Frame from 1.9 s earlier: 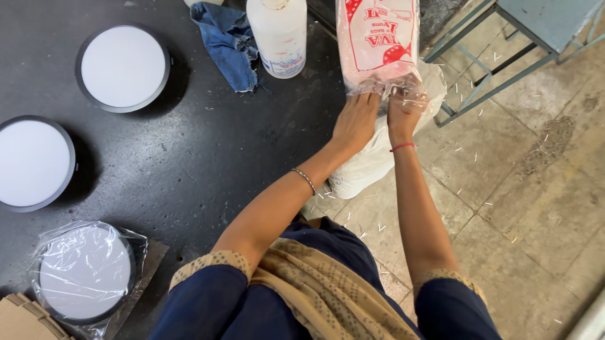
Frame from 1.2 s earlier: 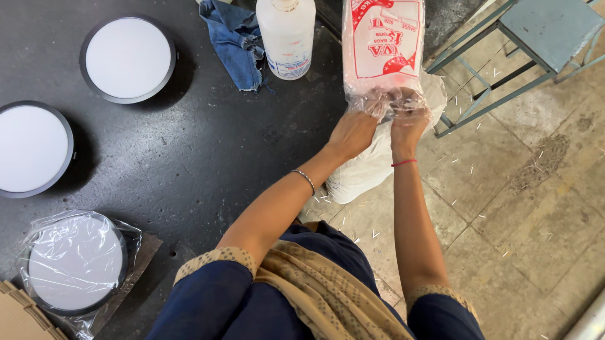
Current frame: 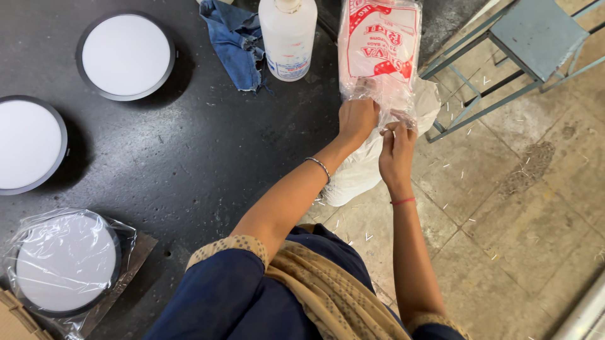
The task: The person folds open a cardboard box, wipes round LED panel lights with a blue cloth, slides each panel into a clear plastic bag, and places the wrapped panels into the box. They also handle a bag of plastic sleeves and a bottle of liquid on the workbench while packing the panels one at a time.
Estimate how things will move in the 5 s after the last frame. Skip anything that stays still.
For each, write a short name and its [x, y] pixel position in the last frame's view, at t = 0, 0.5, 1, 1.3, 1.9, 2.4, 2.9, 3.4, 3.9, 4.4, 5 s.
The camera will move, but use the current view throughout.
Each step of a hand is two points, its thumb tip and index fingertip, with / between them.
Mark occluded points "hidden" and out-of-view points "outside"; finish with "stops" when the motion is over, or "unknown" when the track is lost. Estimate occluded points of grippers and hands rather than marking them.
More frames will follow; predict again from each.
red-printed packet of plastic bags: [379, 55] [375, 53] [370, 62] [366, 72] [357, 88] stops
clear plastic bag: [395, 115] [345, 190] [330, 219] [355, 226] [303, 164] [203, 192] [132, 260] [119, 272] [119, 269] [97, 276] [31, 252]
left hand: [373, 103]/[370, 107] [376, 70]/[370, 70] [367, 69]/[357, 61] [381, 97]/[374, 76] [286, 133]/[289, 129] [193, 204]/[107, 178] [38, 236]/[48, 235] [9, 252]/[21, 249] outside/[18, 246] outside/[13, 265] outside
right hand: [389, 131]/[388, 127] [355, 247]/[354, 252] [348, 251]/[348, 260] [405, 189]/[399, 196] [318, 144]/[329, 130] [211, 144]/[209, 139] [108, 185]/[105, 191] [81, 200]/[86, 202] [84, 202]/[94, 208] [81, 149]/[115, 179] [50, 213]/[46, 220]

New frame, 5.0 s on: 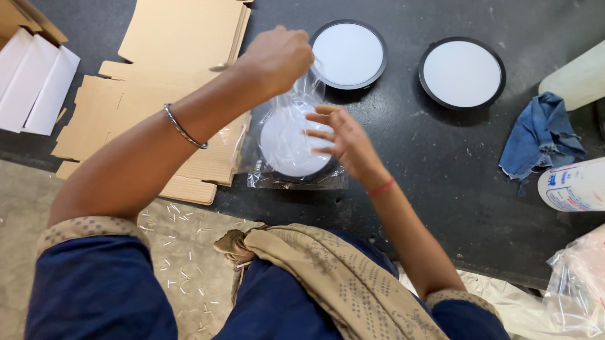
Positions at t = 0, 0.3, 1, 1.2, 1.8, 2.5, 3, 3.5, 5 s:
round black-rimmed LED panel: [347, 55] [347, 55] [404, 136] [400, 175] [411, 229] [429, 243] [435, 245] [429, 221] [417, 185]
clear plastic bag: [293, 118] [287, 107] [293, 116] [308, 142] [335, 173] [349, 181] [363, 184] [430, 171] [410, 179]
left hand: [285, 68]/[298, 64] [293, 59]/[300, 57] [329, 88]/[338, 91] [353, 107]/[369, 114] [377, 156]/[394, 160] [379, 189]/[425, 171] [404, 188]/[427, 183] [420, 202]/[450, 194] [474, 207]/[484, 186]
right hand: [334, 115]/[320, 112] [379, 65]/[386, 67] [442, 141]/[433, 133] [440, 181]/[429, 169] [444, 235]/[452, 207] [465, 246]/[470, 221] [466, 247]/[474, 222] [457, 232]/[472, 206] [443, 223]/[444, 214]

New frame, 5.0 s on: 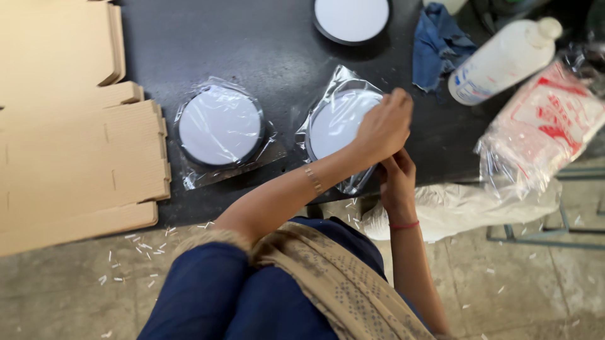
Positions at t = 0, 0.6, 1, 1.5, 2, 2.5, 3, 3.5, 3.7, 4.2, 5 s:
round black-rimmed LED panel: [348, 127] [348, 125] [344, 120] [339, 124] [335, 137] [295, 164] [299, 163] [304, 169] [314, 170] [300, 170] [305, 168]
clear plastic bag: [342, 125] [346, 124] [355, 133] [355, 135] [353, 123] [299, 143] [300, 143] [310, 158] [321, 160] [303, 159] [309, 162]
left hand: [403, 128]/[404, 105] [407, 175]/[423, 163] [385, 108]/[392, 83] [369, 139]/[381, 128] [323, 95]/[317, 95] [278, 116]/[283, 119] [292, 118]/[291, 117] [304, 127]/[302, 116] [324, 175]/[310, 125] [310, 134]/[310, 102] [297, 144]/[306, 128]
right hand: [384, 153]/[383, 145] [397, 158]/[405, 155] [373, 167]/[400, 139] [381, 226]/[380, 223] [360, 148]/[371, 119] [347, 114]/[317, 118] [312, 127]/[303, 119] [309, 128]/[304, 124] [313, 127]/[304, 122] [315, 129]/[308, 117] [317, 128]/[318, 127]

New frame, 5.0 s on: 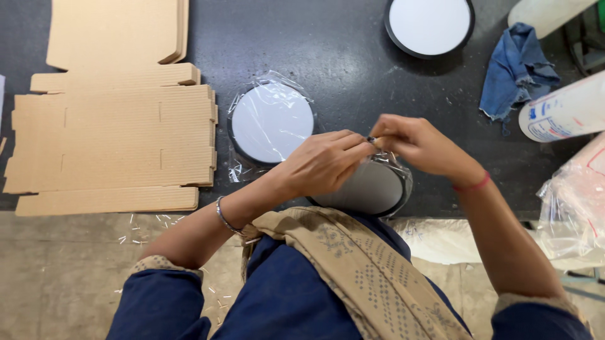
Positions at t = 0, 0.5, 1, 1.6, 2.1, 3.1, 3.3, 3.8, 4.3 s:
round black-rimmed LED panel: [361, 185] [389, 123] [278, 113] [267, 38] [284, 42] stops
clear plastic bag: [366, 179] [391, 113] [278, 111] [271, 39] [286, 45] stops
clear plastic bag: hidden hidden hidden hidden [569, 254] [393, 170] [346, 178] [297, 172] [312, 155]
left hand: [359, 161]/[372, 146] [247, 114]/[236, 100] [261, 143]/[238, 134] [249, 67]/[229, 59] [426, 187]/[435, 152] [372, 143]/[369, 145] [324, 141]/[309, 118] [277, 93]/[282, 100] [274, 59]/[280, 78]
right hand: [379, 145]/[379, 144] [405, 126]/[427, 105] [291, 162]/[284, 157] [419, 208]/[423, 195] [553, 262]/[559, 258] [409, 180]/[437, 153] [381, 137]/[384, 130] [333, 103]/[332, 110] [352, 112]/[348, 126]

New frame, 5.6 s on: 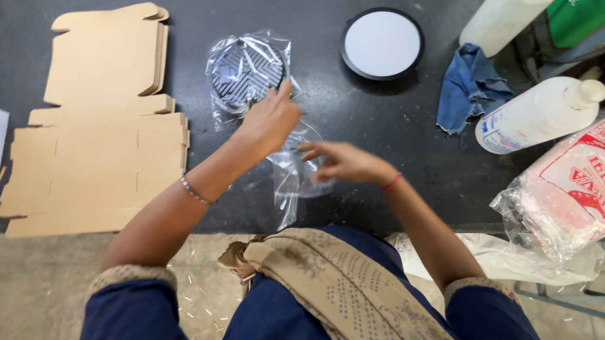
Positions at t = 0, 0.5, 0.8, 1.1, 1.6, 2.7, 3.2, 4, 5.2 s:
round black-rimmed LED panel: [382, 43] [381, 43] [406, 72] [428, 132] [408, 178] [382, 161] [344, 148] [332, 159] [299, 187]
clear plastic bag: [298, 170] [293, 174] [290, 170] [307, 173] [308, 182] [377, 132] [338, 151] [342, 162] [309, 166]
left hand: [290, 126]/[290, 125] [314, 128]/[315, 129] [320, 129]/[320, 130] [323, 133]/[327, 134] [343, 144]/[371, 129] [330, 151]/[333, 149] [388, 211]/[389, 192] [419, 162]/[421, 143] [289, 159]/[292, 148]
right hand: [320, 172]/[305, 147] [409, 40]/[418, 46] [444, 74]/[460, 76] [473, 142]/[490, 157] [448, 189]/[466, 201] [418, 175]/[428, 155] [385, 162]/[393, 156] [379, 164]/[374, 157] [320, 173]/[318, 157]

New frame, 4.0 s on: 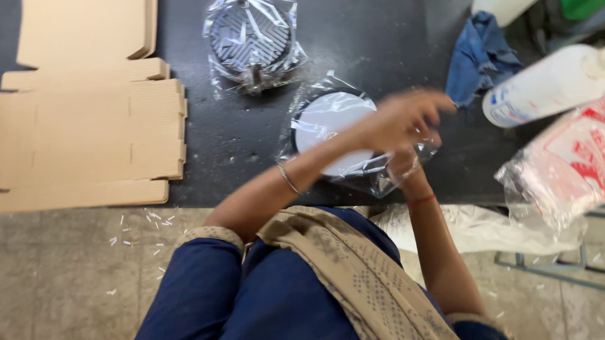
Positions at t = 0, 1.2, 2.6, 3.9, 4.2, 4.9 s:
round black-rimmed LED panel: [337, 132] [306, 157] [307, 166] [309, 168] [311, 166] [346, 122]
clear plastic bag: [348, 134] [317, 137] [315, 156] [319, 161] [320, 159] [346, 125]
left hand: [430, 133]/[433, 113] [297, 129]/[298, 118] [306, 116]/[303, 108] [319, 127]/[322, 119] [303, 137]/[317, 130] [307, 120]/[284, 75]
right hand: [384, 137]/[379, 131] [329, 144]/[325, 129] [323, 135]/[319, 133] [324, 127]/[318, 124] [324, 127]/[314, 125] [363, 85]/[353, 77]

